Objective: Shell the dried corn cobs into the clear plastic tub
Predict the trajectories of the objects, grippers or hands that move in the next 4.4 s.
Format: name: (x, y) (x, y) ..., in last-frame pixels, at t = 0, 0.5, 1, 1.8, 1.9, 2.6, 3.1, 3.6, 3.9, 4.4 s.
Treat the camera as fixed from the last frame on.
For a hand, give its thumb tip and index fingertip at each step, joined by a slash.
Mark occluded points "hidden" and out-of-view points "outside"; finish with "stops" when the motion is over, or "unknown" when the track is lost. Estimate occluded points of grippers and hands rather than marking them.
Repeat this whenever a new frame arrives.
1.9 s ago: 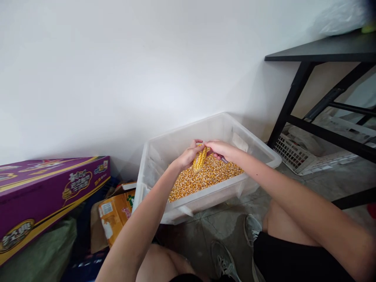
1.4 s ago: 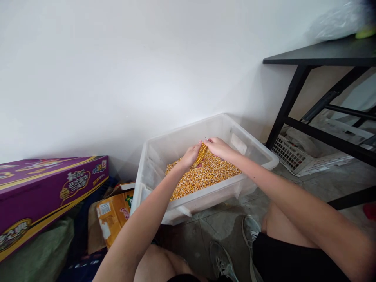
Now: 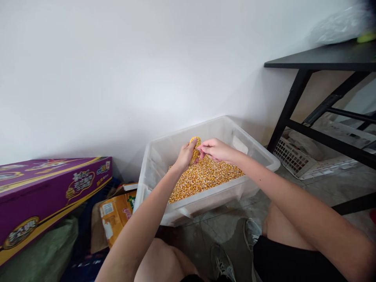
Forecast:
dried corn cob: (194, 150) (201, 156) (203, 158) (207, 158) (207, 158) (208, 161) (208, 157) (206, 156) (202, 158) (202, 159)
small red-handled metal tool: (200, 150) (209, 138) (207, 140) (205, 143) (206, 143) (208, 147) (208, 146) (216, 156) (217, 167) (217, 167)
left hand: (198, 139)/(203, 149) (208, 146)/(210, 151) (205, 144)/(212, 154) (204, 146)/(203, 161) (203, 145)/(205, 160) (207, 147)/(209, 162) (206, 146)/(206, 161) (209, 167)/(207, 157) (199, 164)/(202, 154) (200, 166)/(200, 160)
right hand: (202, 149)/(197, 153) (204, 139)/(209, 148) (202, 143)/(208, 153) (207, 145)/(210, 147) (208, 145)/(211, 148) (209, 149)/(212, 153) (206, 148)/(209, 154) (212, 153)/(213, 157) (209, 163)/(204, 160) (206, 164)/(203, 161)

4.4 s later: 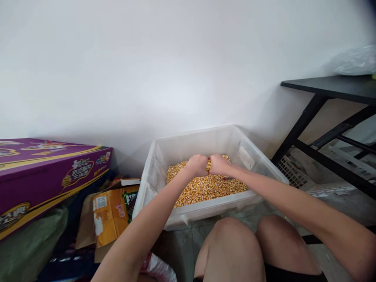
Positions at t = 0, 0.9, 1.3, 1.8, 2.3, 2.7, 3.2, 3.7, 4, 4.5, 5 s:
left hand: (205, 171)/(206, 166) (210, 171)/(208, 163) (208, 174)/(206, 168) (207, 178)/(208, 173) (206, 167)/(204, 155) (209, 167)/(208, 162) (202, 172)/(202, 171) (207, 171)/(206, 164) (202, 173)/(202, 171) (207, 171)/(205, 165) (206, 177)/(207, 169)
right hand: (212, 171)/(208, 167) (213, 171)/(213, 169) (214, 176)/(213, 173) (209, 167)/(206, 162) (214, 162)/(210, 154) (212, 173)/(210, 168) (208, 163)/(205, 161) (209, 174)/(209, 170) (208, 165)/(206, 161) (211, 170)/(209, 168) (213, 172)/(210, 168)

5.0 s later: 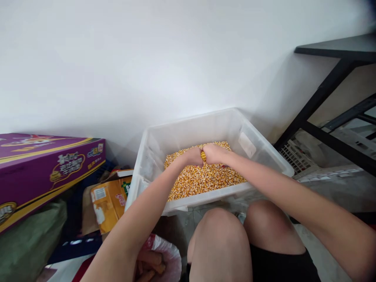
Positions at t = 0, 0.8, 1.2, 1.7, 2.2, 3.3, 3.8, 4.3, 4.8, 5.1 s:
dried corn cob: (203, 156) (207, 153) (201, 151) (210, 156) (200, 154) (201, 150) (205, 147) (210, 135) (205, 151) (203, 154)
left hand: (203, 167)/(204, 158) (202, 156)/(202, 153) (199, 159)/(200, 158) (210, 163)/(207, 156) (199, 162)/(200, 161) (191, 156)/(193, 151) (205, 152)/(202, 143) (196, 141)/(189, 145) (206, 159)/(202, 151) (201, 162)/(200, 160)
right hand: (210, 161)/(207, 157) (210, 160)/(207, 156) (204, 150)/(202, 149) (210, 169)/(208, 167) (203, 153)/(201, 151) (213, 165)/(207, 144) (212, 158)/(212, 154) (208, 144)/(212, 142) (206, 161)/(201, 154) (206, 160)/(205, 155)

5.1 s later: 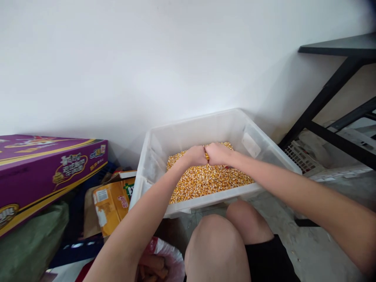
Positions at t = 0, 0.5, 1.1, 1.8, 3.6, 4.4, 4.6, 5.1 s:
dried corn cob: (206, 154) (210, 152) (207, 156) (212, 144) (204, 156) (208, 158) (205, 155) (203, 153)
left hand: (204, 162)/(203, 161) (208, 156)/(206, 153) (204, 161)/(206, 155) (196, 159)/(195, 145) (203, 166)/(204, 165) unknown
right hand: (210, 161)/(208, 156) (212, 162)/(212, 160) (210, 165)/(211, 161) (215, 155)/(217, 150) (208, 155)/(205, 152) (211, 167)/(210, 165) (208, 159)/(206, 154) (213, 164)/(208, 151)

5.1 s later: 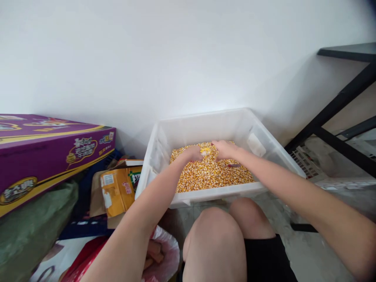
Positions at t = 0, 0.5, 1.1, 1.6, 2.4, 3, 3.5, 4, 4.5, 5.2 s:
dried corn cob: (207, 149) (210, 145) (213, 148) (201, 150) (206, 148) (216, 143) (212, 142) (217, 144) (211, 147) (209, 141)
left hand: (201, 162)/(198, 160) (203, 150)/(203, 148) (210, 152)/(209, 150) (206, 163)/(201, 160) (201, 151)/(204, 148) (215, 146)/(213, 145) (216, 151)/(212, 152) (214, 151)/(214, 153) (208, 154)/(208, 153) (209, 147)/(209, 146)
right hand: (217, 160)/(213, 148) (219, 153)/(214, 142) (212, 155)/(213, 154) (207, 150)/(206, 148) (221, 144)/(222, 148) (219, 131)/(217, 140) (214, 132)/(215, 140) (217, 139)/(218, 146) (217, 141)/(220, 149) (221, 130)/(219, 136)

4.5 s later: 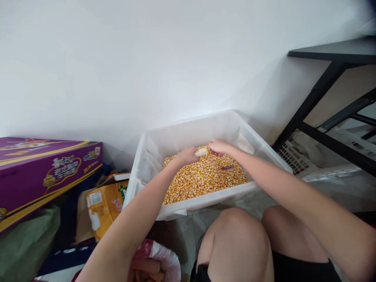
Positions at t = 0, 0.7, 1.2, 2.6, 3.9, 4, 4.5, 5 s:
dried corn cob: (201, 152) (199, 147) (204, 144) (199, 141) (199, 139) (199, 138) (197, 142) (193, 141)
left hand: (199, 159)/(199, 158) (199, 153)/(199, 151) (202, 150)/(201, 146) (201, 135)/(202, 148) (204, 141)/(201, 140) (204, 142)/(202, 140) (203, 142)/(204, 147) (198, 143)/(198, 144)
right hand: (207, 145)/(211, 153) (209, 134)/(208, 141) (206, 136)/(207, 144) (200, 141)/(200, 141) (199, 135)/(204, 143) (200, 135)/(205, 144) (200, 138)/(205, 146) (204, 139)/(206, 142)

